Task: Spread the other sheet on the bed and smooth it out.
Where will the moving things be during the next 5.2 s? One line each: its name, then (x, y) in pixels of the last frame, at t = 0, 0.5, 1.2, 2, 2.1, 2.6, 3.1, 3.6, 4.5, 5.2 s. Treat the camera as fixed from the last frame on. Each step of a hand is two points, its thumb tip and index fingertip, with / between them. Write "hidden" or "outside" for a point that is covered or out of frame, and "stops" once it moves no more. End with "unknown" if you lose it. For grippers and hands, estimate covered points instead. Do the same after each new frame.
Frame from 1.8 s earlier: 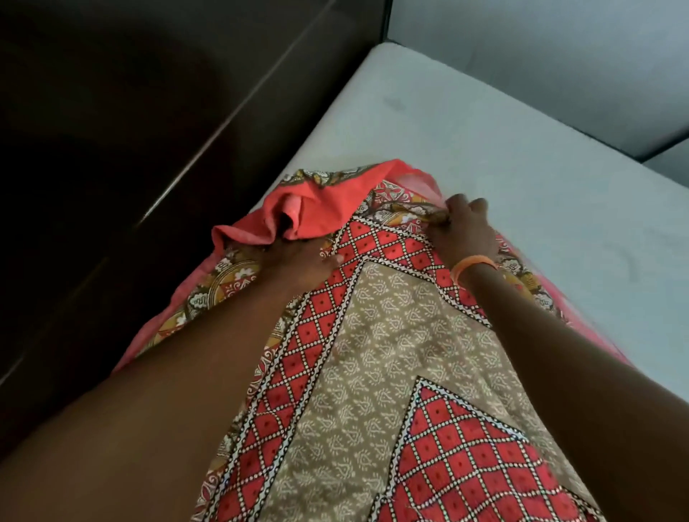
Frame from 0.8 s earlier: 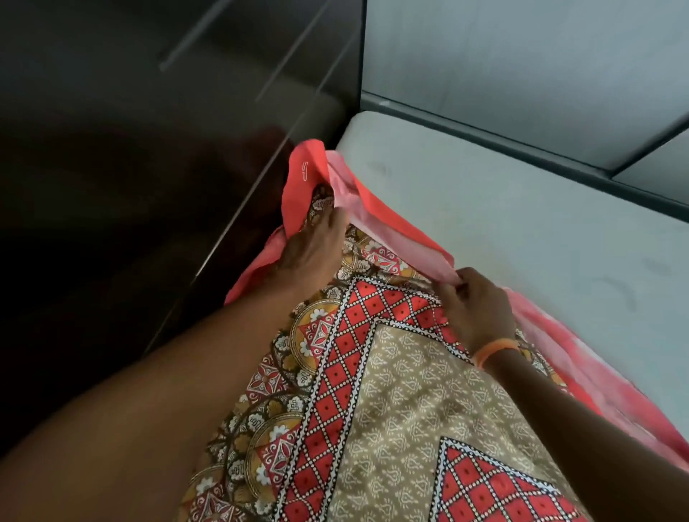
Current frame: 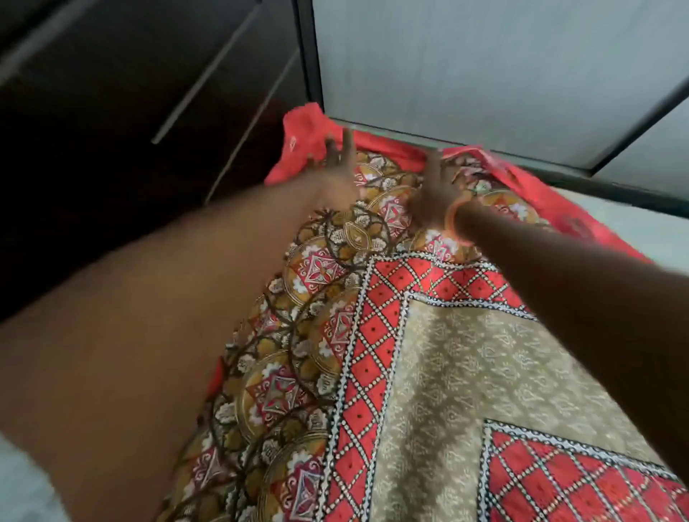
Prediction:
red patterned bedsheet: (425, 361) (413, 373) outside outside outside outside outside hidden hidden hidden
left hand: (354, 200)/(344, 144) (358, 295)/(343, 258) outside unknown
right hand: (420, 218)/(441, 192) (393, 277)/(426, 240) outside unknown

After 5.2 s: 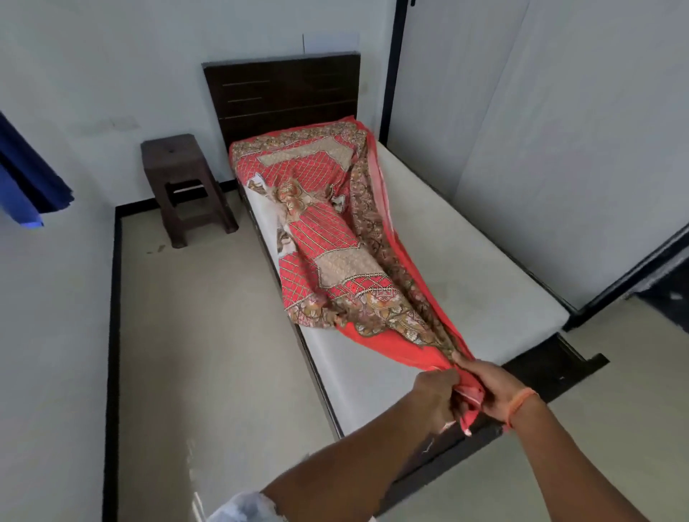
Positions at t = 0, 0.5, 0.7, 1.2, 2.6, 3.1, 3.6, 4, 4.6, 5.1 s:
red patterned bedsheet: (328, 237) (371, 234) (391, 236) (490, 237) (513, 263) (495, 254) (450, 280) (435, 267) (425, 267) (390, 251)
left hand: (460, 386)/(465, 385) (468, 339)/(476, 333) (482, 336)/(484, 337) (601, 344)/(600, 344) (653, 369)/(658, 370) (548, 353)/(545, 359) (417, 353)/(412, 361) (420, 339)/(426, 346) (342, 449)/(352, 455) outside
right hand: (453, 353)/(443, 366) (512, 332)/(506, 334) (544, 328)/(539, 339) (664, 304)/(658, 308) (675, 338)/(674, 336) (588, 330)/(583, 329) (447, 366)/(449, 360) (438, 369)/(435, 368) (415, 428)/(411, 437) (376, 429)/(383, 433)

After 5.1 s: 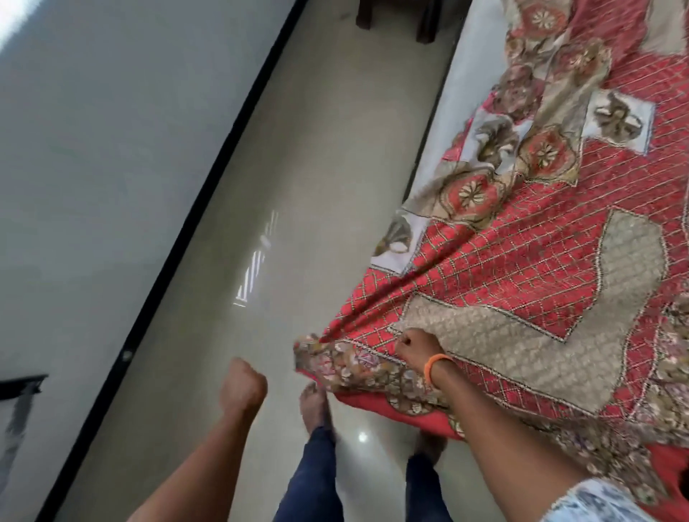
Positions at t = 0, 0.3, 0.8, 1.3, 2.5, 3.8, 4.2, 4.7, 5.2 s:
red patterned bedsheet: (549, 231) (549, 231) (549, 231) (549, 231) (557, 91) (540, 2) outside outside outside
left hand: (254, 382)/(255, 383) (274, 331)/(279, 335) (326, 186)/(334, 190) outside/(395, 1) (513, 20)/(515, 17) outside outside outside outside
right hand: (402, 343)/(405, 354) (386, 320)/(387, 328) (399, 197)/(395, 202) (445, 56)/(439, 63) (534, 75)/(535, 64) outside outside outside outside

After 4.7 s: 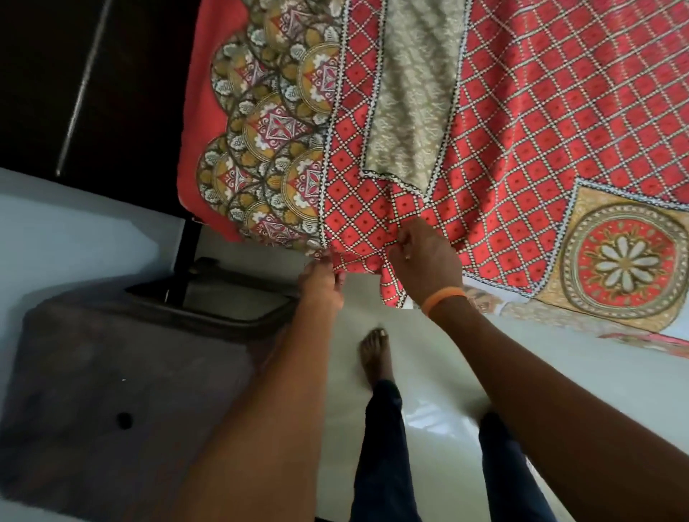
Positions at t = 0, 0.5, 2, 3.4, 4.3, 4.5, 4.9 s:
left hand: (323, 255)/(325, 256) (240, 243)/(243, 245) outside outside unknown
right hand: (399, 248)/(403, 244) (394, 247)/(396, 245) outside unknown

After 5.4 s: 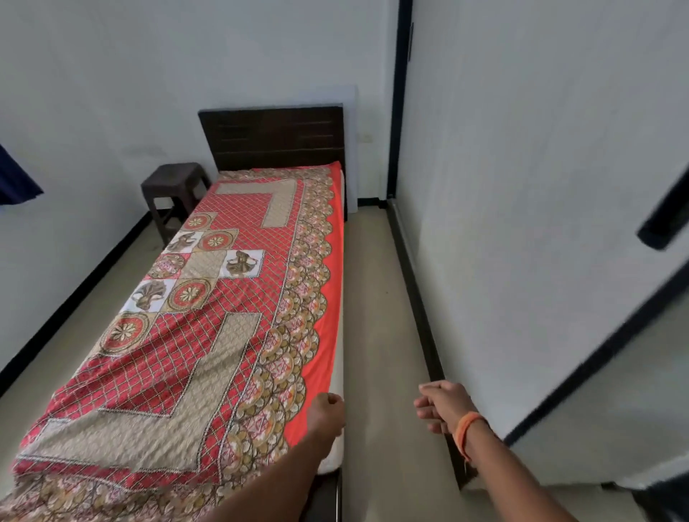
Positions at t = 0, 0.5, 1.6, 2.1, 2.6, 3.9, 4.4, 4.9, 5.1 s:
red patterned bedsheet: (215, 312) (215, 312) (215, 312) (284, 188) (298, 181) (300, 194) (160, 452) stops
left hand: (338, 401)/(345, 404) (340, 256)/(344, 254) (317, 172)/(319, 169) (329, 188)/(333, 190) (334, 185)/(336, 184) (343, 183)/(341, 183) (335, 173)/(335, 172) (347, 184)/(346, 184) (342, 198)/(342, 196)
right hand: (420, 381)/(418, 385) (368, 222)/(370, 223) (332, 150)/(333, 150) (328, 164)/(327, 162) (333, 163)/(323, 161) (339, 170)/(341, 169) (334, 162)/(335, 163) (334, 173)/(336, 169) (336, 185)/(337, 185)

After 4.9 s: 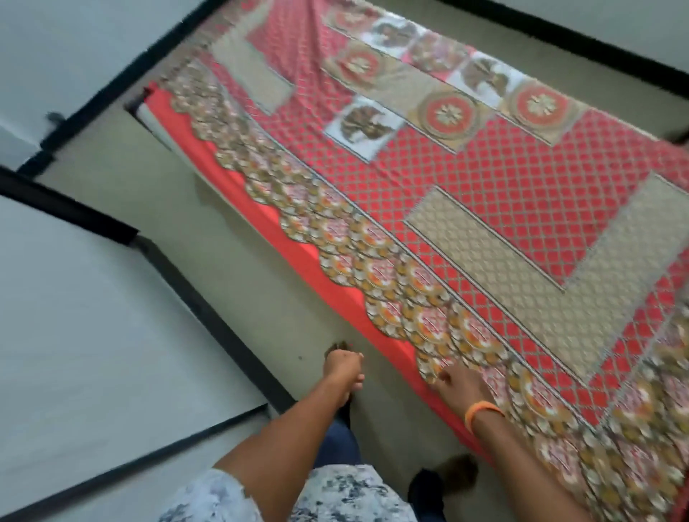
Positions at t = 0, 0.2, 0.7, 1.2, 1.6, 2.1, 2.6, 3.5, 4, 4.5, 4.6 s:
red patterned bedsheet: (452, 205) (452, 205) (452, 205) (452, 205) (207, 62) (188, 60) (189, 72) (262, 116) (296, 137) (321, 159) (326, 164)
left hand: (360, 361)/(365, 363) (310, 295)/(312, 297) (189, 199)/(191, 196) (138, 119)/(142, 116) (143, 80)/(145, 105) (147, 95)/(153, 101) (118, 120)/(123, 128) (210, 165)/(202, 173) (200, 185)/(192, 184) (233, 199)/(237, 200) (246, 199)/(250, 200)
right hand: (440, 384)/(445, 397) (369, 329)/(373, 334) (221, 199)/(224, 203) (162, 122)/(167, 124) (138, 105)/(154, 99) (159, 106)/(154, 100) (136, 126)/(137, 128) (264, 202)/(251, 204) (262, 235)/(254, 242) (303, 246)/(298, 265) (306, 252)/(301, 274)

